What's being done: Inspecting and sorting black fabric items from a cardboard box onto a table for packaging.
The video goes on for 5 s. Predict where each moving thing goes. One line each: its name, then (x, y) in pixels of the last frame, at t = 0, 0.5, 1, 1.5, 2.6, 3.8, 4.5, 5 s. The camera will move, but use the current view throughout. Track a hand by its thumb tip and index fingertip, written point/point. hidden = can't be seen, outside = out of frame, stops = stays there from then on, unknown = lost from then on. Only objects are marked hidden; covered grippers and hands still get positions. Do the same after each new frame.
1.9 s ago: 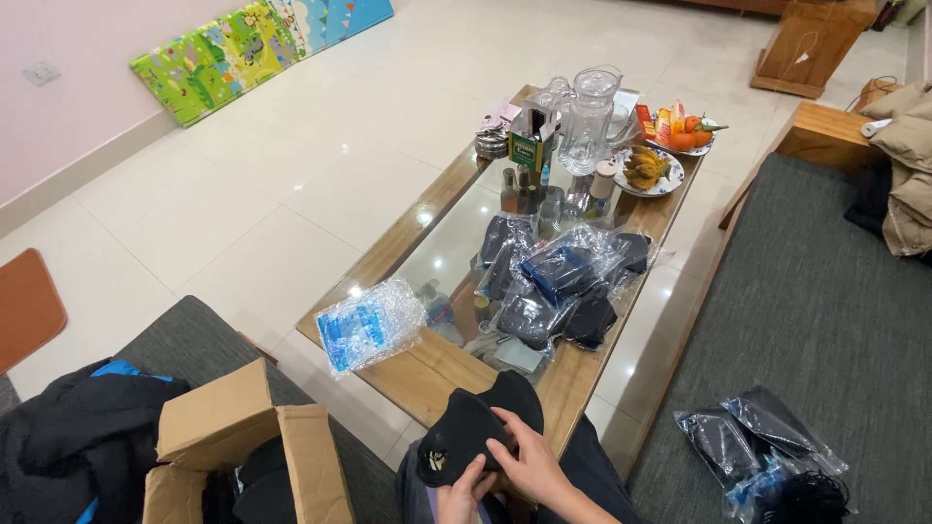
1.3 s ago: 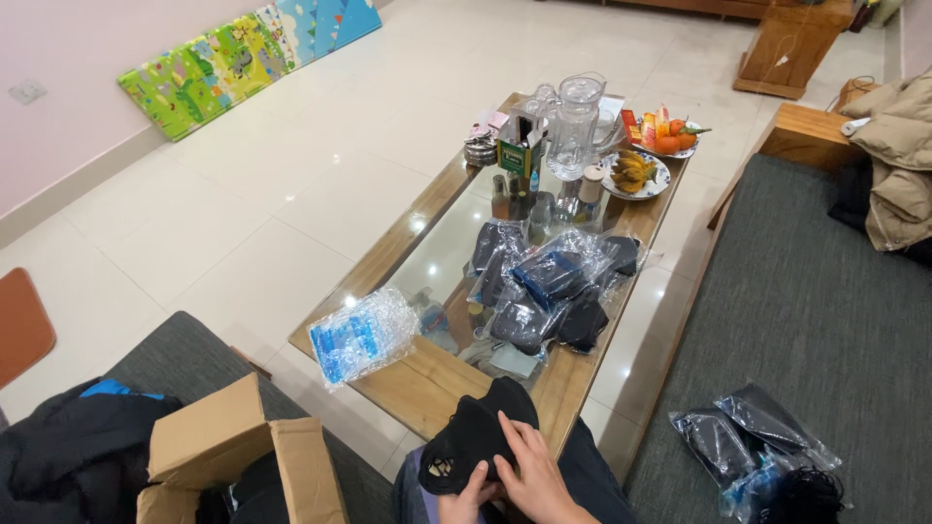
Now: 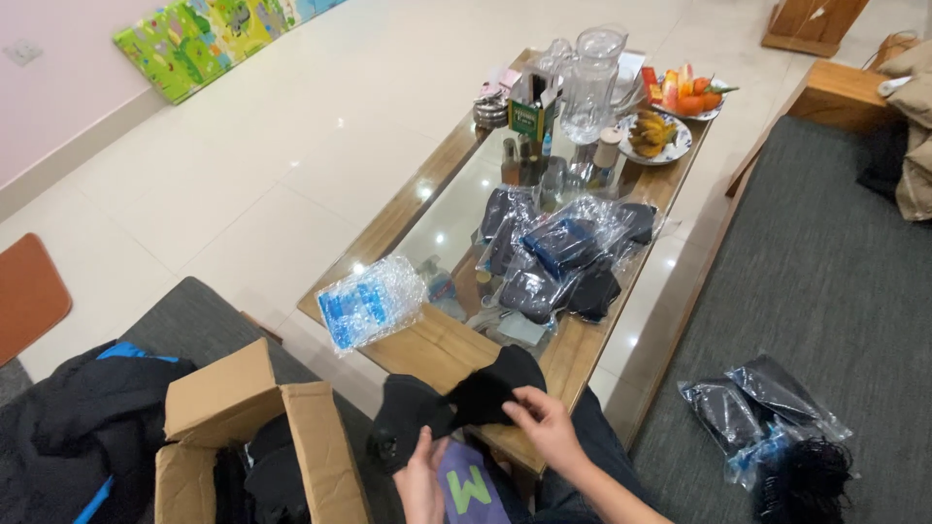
stack of black fabric masks: (406, 419) (431, 416) (453, 414) (463, 414) (466, 414) (454, 416) (426, 417) (424, 414)
black fabric mask: (481, 396) (503, 387) (505, 384) (515, 372) (515, 372) (515, 372) hidden hidden
black fabric mask: hidden hidden hidden hidden hidden (473, 400) (498, 388) (501, 386)
left hand: (426, 438)/(417, 426) (446, 432)/(440, 423) (468, 432)/(464, 421) (482, 433)/(473, 420) (485, 435)/(472, 418) (474, 435)/(463, 420) (445, 429)/(438, 418) (445, 427)/(434, 417)
right hand: (509, 410)/(507, 403) (531, 398)/(537, 381) (529, 400)/(532, 374) (502, 411)/(501, 385) (502, 421)/(499, 389) (500, 417)/(496, 408) (530, 393)/(532, 390) (530, 399)/(534, 376)

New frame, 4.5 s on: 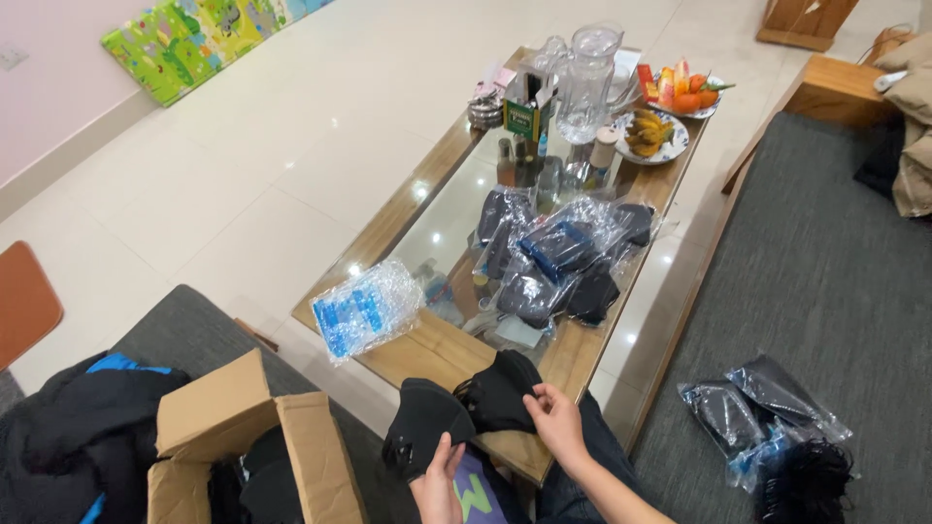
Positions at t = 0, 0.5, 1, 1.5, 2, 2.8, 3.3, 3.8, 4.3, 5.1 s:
stack of black fabric masks: (424, 426) (422, 424) (462, 417) (470, 420) (467, 424) (462, 424) (462, 420) (460, 421) (472, 423) (459, 432)
black fabric mask: (497, 396) (498, 396) (511, 382) stops
left hand: (444, 439)/(437, 428) (443, 436)/(432, 426) (484, 438)/(469, 419) (492, 439)/(485, 426) (488, 439)/(472, 422) (489, 443)/(486, 431) (488, 436)/(474, 423) (484, 437)/(465, 425) (496, 444)/(477, 433) (485, 447)/(477, 430)
right hand: (529, 400)/(530, 396) (529, 406)/(532, 382) (504, 410)/(502, 388) (501, 430)/(499, 393) (502, 432)/(498, 399) (503, 427)/(502, 416) (503, 428)/(498, 393) (501, 434)/(494, 400) (505, 417)/(502, 386) (501, 431)/(498, 417)

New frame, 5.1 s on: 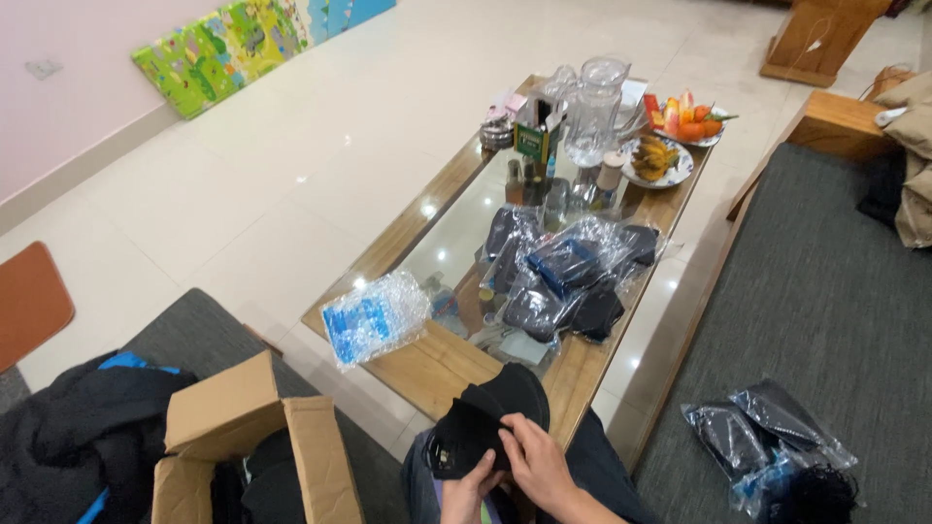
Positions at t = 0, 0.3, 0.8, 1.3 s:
stack of black fabric masks: (463, 440) (425, 436) (423, 439) (448, 434)
black fabric mask: (482, 416) (481, 424) (503, 407) (507, 402)
left hand: (488, 457)/(480, 440) (448, 455)/(443, 448) (444, 452)/(430, 440) (468, 455)/(457, 443)
right hand: (505, 438)/(503, 424) (509, 440)/(504, 432) (534, 413)/(535, 413) (533, 416)/(535, 395)

